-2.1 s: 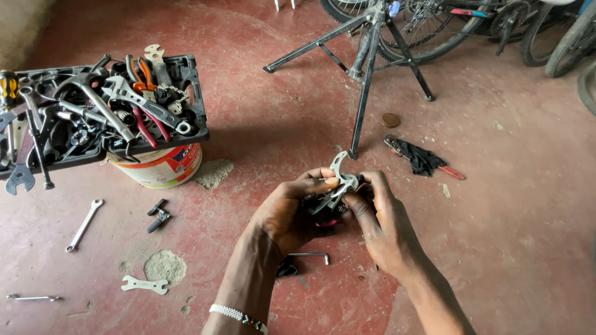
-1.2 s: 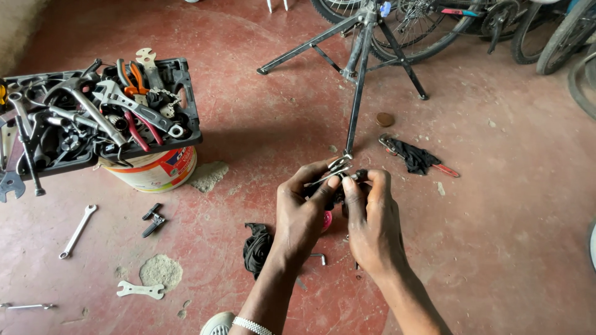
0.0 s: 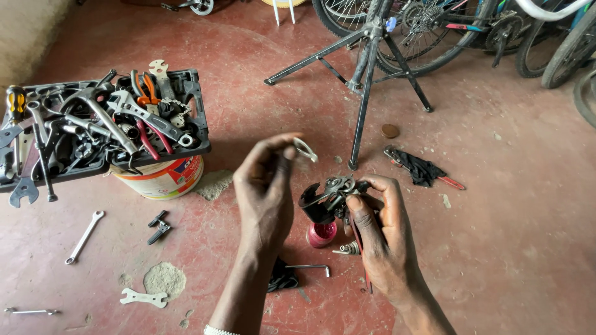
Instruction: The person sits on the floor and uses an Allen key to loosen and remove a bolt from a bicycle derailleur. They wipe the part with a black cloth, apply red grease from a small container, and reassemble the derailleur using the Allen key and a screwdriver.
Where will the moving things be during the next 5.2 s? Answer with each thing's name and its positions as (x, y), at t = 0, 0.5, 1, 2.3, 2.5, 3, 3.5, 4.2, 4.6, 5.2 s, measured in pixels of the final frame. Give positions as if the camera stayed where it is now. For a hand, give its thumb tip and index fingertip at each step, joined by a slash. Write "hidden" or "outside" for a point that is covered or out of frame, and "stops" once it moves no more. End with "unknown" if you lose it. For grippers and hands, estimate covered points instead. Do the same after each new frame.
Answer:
black and silver bicycle derailleur: (333, 197) (342, 192) (347, 192) (351, 186) (353, 187) (354, 186) (353, 186) (347, 187) (344, 189) (329, 193)
red folding Allen key multi-tool: (359, 244) (363, 240) (368, 240) (369, 238) (369, 239) (370, 239) (369, 239) (365, 239) (361, 241) (343, 245)
silver derailleur cage plate: (304, 149) (333, 173) (348, 175) (343, 177) (344, 177) (351, 175) (351, 172) (341, 178) (339, 179) (323, 179)
left hand: (297, 152)/(299, 137) (328, 182)/(336, 166) (336, 188)/(356, 169) (350, 193)/(360, 161) (345, 197)/(358, 160) (340, 197)/(359, 164) (338, 189)/(360, 162) (339, 201)/(357, 165) (335, 199)/(347, 171) (329, 209)/(327, 172)
right hand: (351, 205)/(355, 183) (358, 199)/(361, 181) (366, 197)/(365, 183) (373, 193)/(371, 181) (372, 194)/(369, 183) (370, 195)/(370, 181) (370, 194)/(369, 182) (368, 195)/(363, 186) (361, 197)/(360, 189) (338, 226)/(342, 179)

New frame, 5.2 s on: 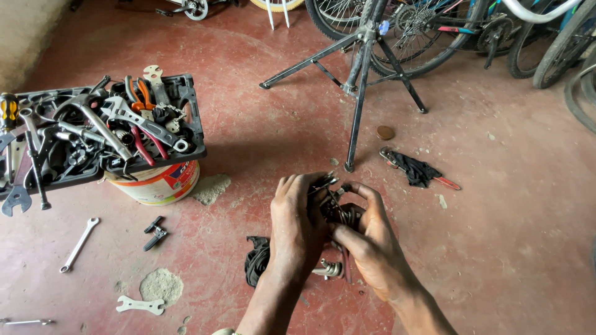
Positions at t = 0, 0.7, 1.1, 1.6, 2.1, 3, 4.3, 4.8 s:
black and silver bicycle derailleur: (328, 198) (308, 189) (311, 192) (320, 198) (321, 198) (317, 199) (313, 196) (313, 197)
red folding Allen key multi-tool: (343, 249) (355, 227) (349, 217) (357, 216) (356, 218) (338, 255) (344, 249) (329, 249)
silver derailleur cage plate: (322, 184) (300, 177) (303, 179) (319, 183) (320, 183) (316, 189) stops
left hand: (328, 214)/(326, 177) (305, 186)/(305, 171) (312, 190)/(308, 174) (324, 196)/(323, 181) (326, 196)/(324, 182) (314, 200)/(319, 184) stops
right hand: (337, 231)/(341, 184) (352, 202)/(339, 197) (335, 211)/(340, 212) (339, 204)/(339, 204) (340, 206)/(341, 208) (316, 207)/(326, 225) (334, 207)/(327, 222) (327, 202)/(331, 221)

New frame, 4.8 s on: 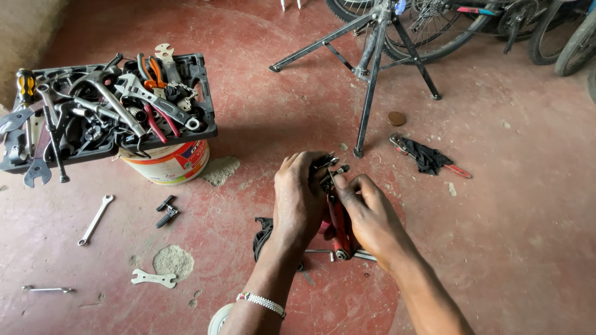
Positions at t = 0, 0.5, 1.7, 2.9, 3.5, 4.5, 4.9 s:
red folding Allen key multi-tool: (339, 226) (351, 223) (348, 235) (353, 234) (356, 224) (344, 232) (346, 215)
right hand: (339, 178)/(341, 199) (348, 170)/(334, 202) (319, 192)/(328, 207) (324, 193)/(340, 199) (343, 174)/(340, 194) (327, 179)/(327, 202) (341, 178)/(330, 199)

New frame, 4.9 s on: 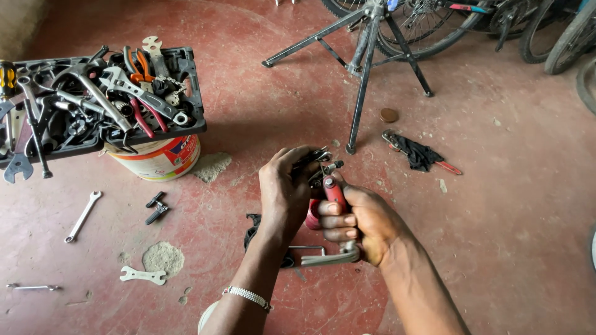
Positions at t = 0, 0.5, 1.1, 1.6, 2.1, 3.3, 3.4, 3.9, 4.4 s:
black and silver bicycle derailleur: (315, 171) (312, 173) (313, 170) (321, 174) (324, 176) (323, 180) (323, 181) (330, 179) (320, 179)
red folding Allen key multi-tool: (339, 209) (328, 217) (336, 218) (338, 206) (345, 229) (343, 219) (344, 219) (341, 229) (337, 228)
silver derailleur cage plate: (314, 157) (310, 162) (309, 160) (316, 162) (321, 165) (318, 170) stops
left hand: (315, 166)/(318, 151) (314, 168)/(315, 156) (324, 168)/(322, 153) (327, 173)/(325, 153) (331, 175)/(331, 155) (327, 178)/(328, 163) (329, 179)/(328, 163) (330, 183)/(332, 166) (321, 179)/(323, 167)
right hand: (335, 173)/(323, 193) (319, 182)/(320, 212) (312, 175)/(316, 204) (335, 169)/(329, 194) (331, 181)/(332, 211) (329, 192)/(333, 209) (329, 191)/(332, 210) (335, 198)/(330, 201) (327, 187)/(334, 209)

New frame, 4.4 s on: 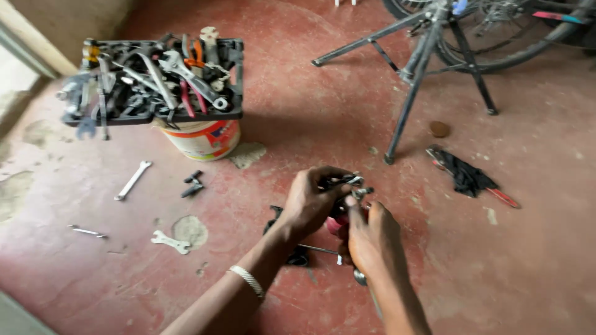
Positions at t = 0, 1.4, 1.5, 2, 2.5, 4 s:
black and silver bicycle derailleur: (346, 191) (348, 205) (349, 204) (348, 202) (349, 195) (336, 169)
red folding Allen key multi-tool: (354, 244) (360, 262) (359, 263) (358, 262) (357, 251) (353, 223)
silver derailleur cage plate: (342, 181) (345, 192) (347, 191) (347, 190) (349, 182) (332, 155)
left hand: (347, 191)/(352, 179) (348, 201)/(355, 191) (349, 199)/(356, 191) (355, 197)/(355, 184) (357, 190)/(359, 178) (319, 164)/(324, 162)
right hand: (351, 200)/(355, 224) (352, 213)/(346, 241) (350, 213)/(345, 237) (345, 211)/(345, 235) (350, 196)/(344, 222) (365, 186)/(343, 209)

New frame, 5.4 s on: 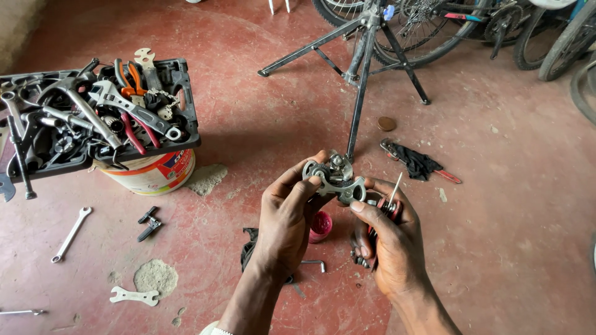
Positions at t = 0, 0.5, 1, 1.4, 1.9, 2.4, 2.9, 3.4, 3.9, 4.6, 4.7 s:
black and silver bicycle derailleur: (333, 180) (308, 183) (305, 193) (315, 193) (318, 193) (321, 199) (316, 194) (314, 188) (321, 185) stops
red folding Allen key multi-tool: (380, 228) (348, 231) (356, 250) (356, 226) (357, 217) (348, 225) (350, 233) (364, 229) (366, 228) (371, 233) (367, 235)
left hand: (314, 180)/(322, 157) (281, 176)/(311, 163) (282, 165)/(308, 170) (296, 173)/(320, 167) (306, 180)/(312, 169) (316, 186)/(320, 173) (303, 176)/(317, 169) (311, 181)/(327, 179) (340, 215)/(325, 163) (330, 220)/(327, 164) (334, 211)/(325, 160)
right hand: (360, 209)/(363, 183) (315, 223)/(319, 194) (353, 213)/(345, 216) (355, 201)/(341, 198) (343, 208)/(345, 202) (342, 211)/(343, 207) (348, 199)/(349, 193) (356, 200)/(358, 189) (358, 200)/(358, 200) (357, 202)/(360, 200) (349, 205)/(350, 208)

